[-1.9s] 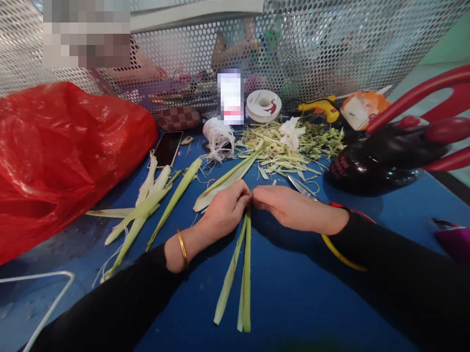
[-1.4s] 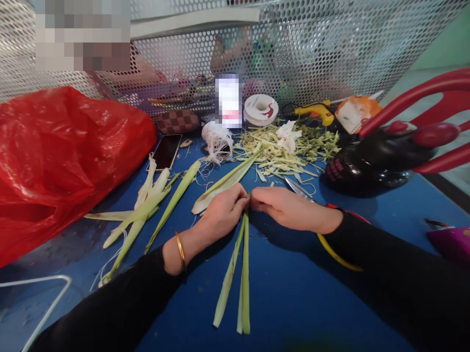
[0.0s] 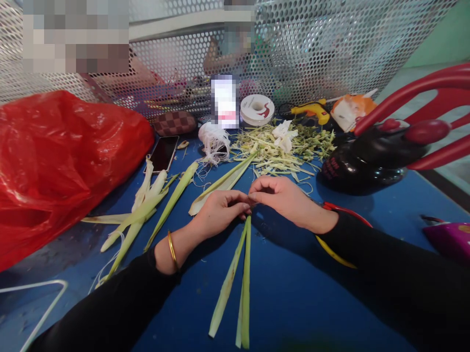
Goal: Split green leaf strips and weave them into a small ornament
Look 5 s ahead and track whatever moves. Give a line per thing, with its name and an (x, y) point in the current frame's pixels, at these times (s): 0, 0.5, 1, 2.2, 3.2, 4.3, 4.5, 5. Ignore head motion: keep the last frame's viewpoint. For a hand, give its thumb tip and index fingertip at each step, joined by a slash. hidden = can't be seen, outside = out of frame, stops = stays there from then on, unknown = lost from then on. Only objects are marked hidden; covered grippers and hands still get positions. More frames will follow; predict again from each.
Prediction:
left hand: (249, 207)/(254, 208) (253, 208)/(250, 216) (250, 200)/(248, 209) (249, 203)/(244, 203) (246, 204)/(243, 206) (246, 204)/(246, 208) stops
right hand: (252, 196)/(253, 201) (251, 197)/(253, 201) (251, 202)/(256, 205) (251, 210)/(254, 213) (258, 200)/(247, 195) (255, 195)/(252, 200) (254, 197)/(248, 194) (256, 195)/(257, 200)

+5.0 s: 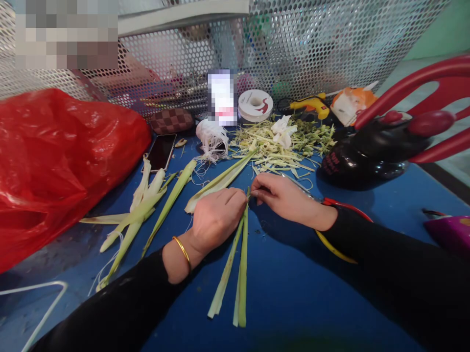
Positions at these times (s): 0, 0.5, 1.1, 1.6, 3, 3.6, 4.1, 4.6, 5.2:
bunch of green leaf strips: (241, 238) (245, 236) (241, 237) (243, 240) (214, 262) (164, 232) (145, 242) (161, 236) (196, 224)
scissors with red and yellow handles: (317, 210) (317, 210) (317, 210) (317, 210) (317, 210) (309, 203) (311, 197) (312, 227) (298, 291)
left hand: (243, 201)/(246, 206) (246, 208)/(249, 215) (248, 198)/(242, 201) (244, 203)/(244, 206) (250, 215)/(250, 221) (187, 198)/(203, 208) (161, 196)/(176, 206) (188, 200)/(187, 223) (217, 208)/(221, 216)
right hand: (255, 192)/(257, 198) (267, 186)/(264, 190) (251, 185)/(255, 193) (255, 197)/(260, 202) (266, 223)/(264, 225) (333, 217)/(314, 200) (330, 207)/(317, 190) (334, 260)/(299, 249) (329, 272)/(265, 322)

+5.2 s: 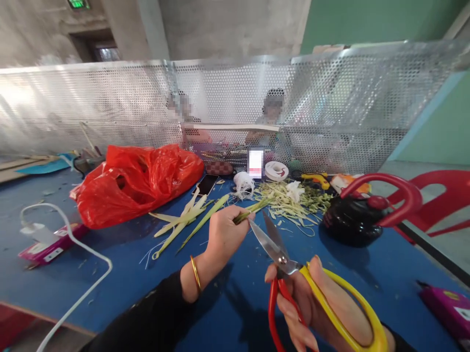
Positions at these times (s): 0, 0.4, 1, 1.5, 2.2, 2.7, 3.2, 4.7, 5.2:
bunch of green leaf strips: (235, 222) (243, 228) (241, 224) (242, 233) (275, 201) (273, 207) (288, 193) (280, 195) (283, 196)
scissors with red and yellow handles: (292, 273) (294, 269) (302, 252) (307, 248) (304, 242) stops
left hand: (250, 216)/(250, 222) (254, 223)/(249, 236) (258, 220)/(249, 232) (261, 212)/(266, 222) (284, 198)/(282, 202) (281, 197)/(277, 203) (281, 197)/(283, 197) (289, 205)/(292, 218) (278, 194)/(290, 212)
right hand: (307, 253)/(269, 279) (307, 248)/(275, 273) (298, 245)/(284, 252) (315, 249)/(313, 246) (295, 177)/(293, 189) (294, 190)/(285, 180) (282, 192)/(284, 196) stops

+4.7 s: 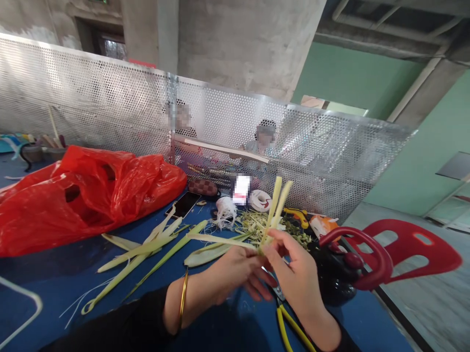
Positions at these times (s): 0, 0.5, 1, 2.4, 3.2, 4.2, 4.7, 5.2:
bunch of green leaf strips: (264, 242) (267, 243) (269, 244) (269, 251) (269, 248) (256, 247) stops
left hand: (273, 256)/(275, 272) (263, 239)/(273, 265) (270, 246)/(272, 261) (268, 245)/(260, 263) (268, 245)/(268, 259) (256, 237)/(263, 242) (254, 236)/(263, 241) (261, 237)/(259, 246)
right hand: (271, 244)/(269, 242) (271, 239)/(268, 245) (275, 238)/(271, 241) (274, 234)/(277, 250) (275, 236)/(273, 243) (265, 242)/(263, 243) (262, 243)/(260, 252) (258, 248)/(262, 263)

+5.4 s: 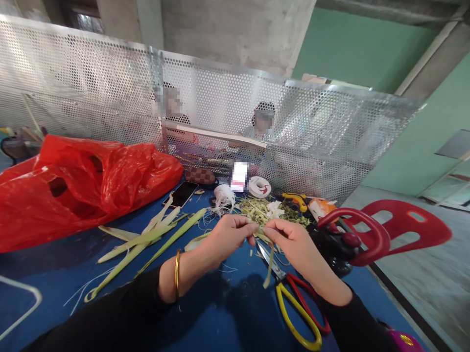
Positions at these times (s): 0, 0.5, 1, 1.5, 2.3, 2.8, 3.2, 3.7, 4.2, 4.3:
bunch of green leaf strips: (259, 236) (261, 240) (252, 230) (247, 234) (260, 240) (243, 237) (234, 234) (254, 240) (259, 231) (261, 231)
left hand: (261, 225)/(255, 243) (263, 236)/(260, 247) (254, 220)/(257, 227) (258, 224)/(256, 232) (272, 252)/(267, 262) (255, 226)/(254, 233) (247, 216)/(249, 220) (260, 228)/(259, 237) stops
right hand: (264, 228)/(268, 242) (264, 226)/(265, 234) (259, 231)/(259, 242) (254, 236)/(253, 242) (257, 228)/(259, 244) (248, 253)/(240, 251) (244, 257)/(233, 249) (261, 244)/(255, 244) (262, 225)/(265, 237) (261, 225)/(265, 238)

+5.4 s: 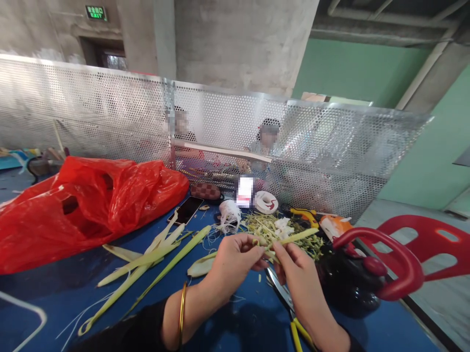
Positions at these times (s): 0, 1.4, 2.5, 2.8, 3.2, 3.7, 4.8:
bunch of green leaf strips: (268, 250) (274, 258) (264, 255) (266, 259) (268, 257) (263, 249) (268, 253)
left hand: (266, 248)/(266, 248) (279, 274)/(274, 277) (266, 245)/(261, 232) (264, 245)/(258, 237) (269, 251)/(261, 241) (265, 245)/(258, 236) (269, 248)/(262, 239)
right hand: (271, 241)/(277, 260) (273, 247)/(273, 261) (281, 248)/(282, 253) (280, 266)/(269, 258) (303, 245)/(298, 245) (291, 244)/(295, 261) (283, 250)/(288, 265)

